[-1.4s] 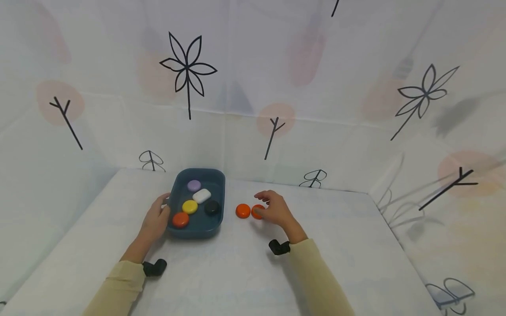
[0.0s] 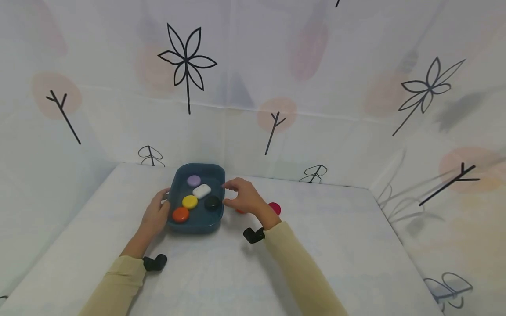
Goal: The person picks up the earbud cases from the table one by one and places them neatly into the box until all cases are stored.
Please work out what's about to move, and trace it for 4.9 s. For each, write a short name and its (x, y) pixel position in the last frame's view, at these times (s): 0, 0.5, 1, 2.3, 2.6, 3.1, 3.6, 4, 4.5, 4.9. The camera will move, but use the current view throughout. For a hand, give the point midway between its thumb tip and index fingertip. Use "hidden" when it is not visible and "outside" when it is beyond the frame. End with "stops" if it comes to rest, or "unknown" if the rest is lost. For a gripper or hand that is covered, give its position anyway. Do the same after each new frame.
right hand: (230, 194) (217, 196) (212, 199) (211, 202) (212, 202) (215, 204) (215, 205) (211, 204) (209, 200) (207, 198)

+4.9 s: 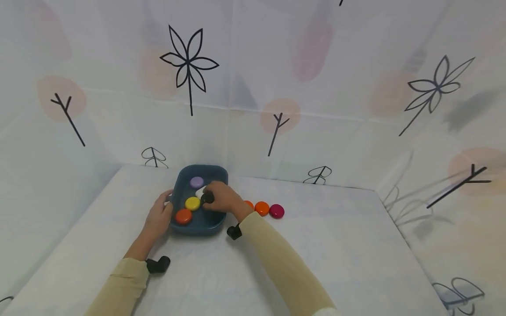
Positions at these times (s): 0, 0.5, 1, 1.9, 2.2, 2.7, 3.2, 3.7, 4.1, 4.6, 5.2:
black round earbud case: (208, 197) (205, 197) (208, 195) (224, 194) (231, 194) (244, 193) (260, 193) (275, 196) (285, 199) (290, 206) (291, 210)
right hand: (210, 200) (206, 200) (208, 197) (224, 195) (232, 194) (247, 192) (264, 192) (278, 195) (288, 198) (293, 205) (294, 210)

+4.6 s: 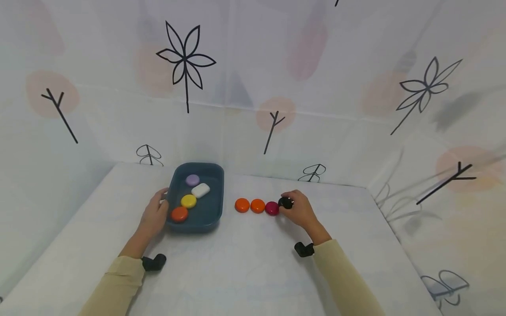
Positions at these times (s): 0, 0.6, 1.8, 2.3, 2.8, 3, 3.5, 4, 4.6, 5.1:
right hand: (288, 202) (290, 207) (285, 203) (277, 200) (271, 198) (269, 198) (260, 198) (247, 198) (230, 198) (219, 200)

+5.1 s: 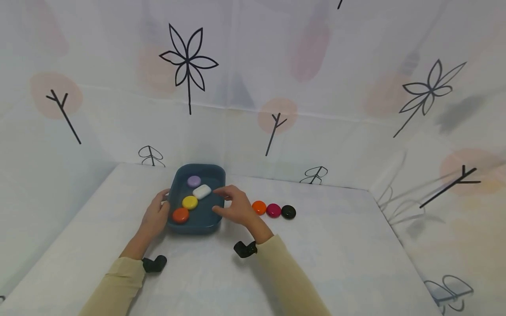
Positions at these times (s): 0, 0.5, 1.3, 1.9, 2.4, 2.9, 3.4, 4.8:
right hand: (220, 201) (206, 204) (188, 208) (186, 213) (186, 215) (184, 215) (185, 216) (184, 207)

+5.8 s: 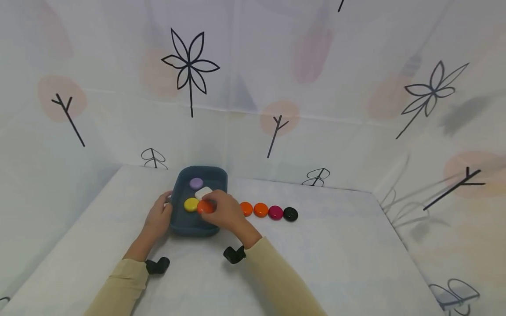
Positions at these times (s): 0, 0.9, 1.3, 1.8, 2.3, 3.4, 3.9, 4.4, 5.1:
orange round earbud case: (206, 207) (236, 212) (242, 217) (244, 222) stops
right hand: (208, 208) (239, 211) (245, 218) (248, 221) (248, 224) (247, 217) (238, 212) (224, 209) (208, 206)

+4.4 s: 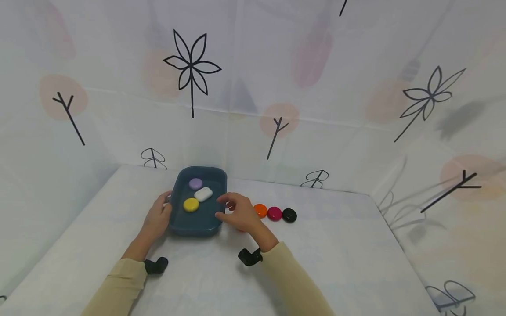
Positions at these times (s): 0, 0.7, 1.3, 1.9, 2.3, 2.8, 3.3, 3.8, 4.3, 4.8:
right hand: (224, 209) (208, 206) (198, 204) (193, 203) stops

